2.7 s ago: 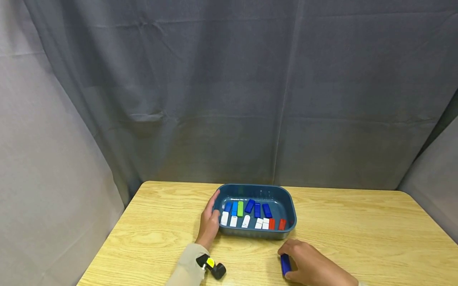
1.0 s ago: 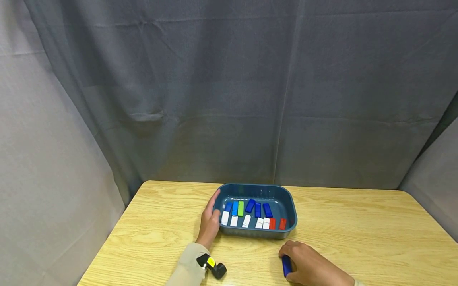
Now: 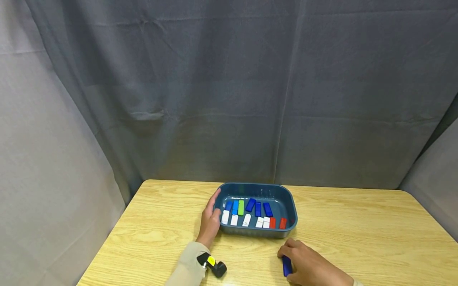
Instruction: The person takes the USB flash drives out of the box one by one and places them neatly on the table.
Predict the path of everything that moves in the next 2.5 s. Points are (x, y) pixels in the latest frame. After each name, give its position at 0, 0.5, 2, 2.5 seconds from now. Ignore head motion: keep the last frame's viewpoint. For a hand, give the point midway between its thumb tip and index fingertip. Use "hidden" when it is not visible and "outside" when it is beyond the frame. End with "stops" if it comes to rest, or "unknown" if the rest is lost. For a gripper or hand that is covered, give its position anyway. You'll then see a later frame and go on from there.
right hand: (288, 266) (287, 266) (282, 259) (280, 251)

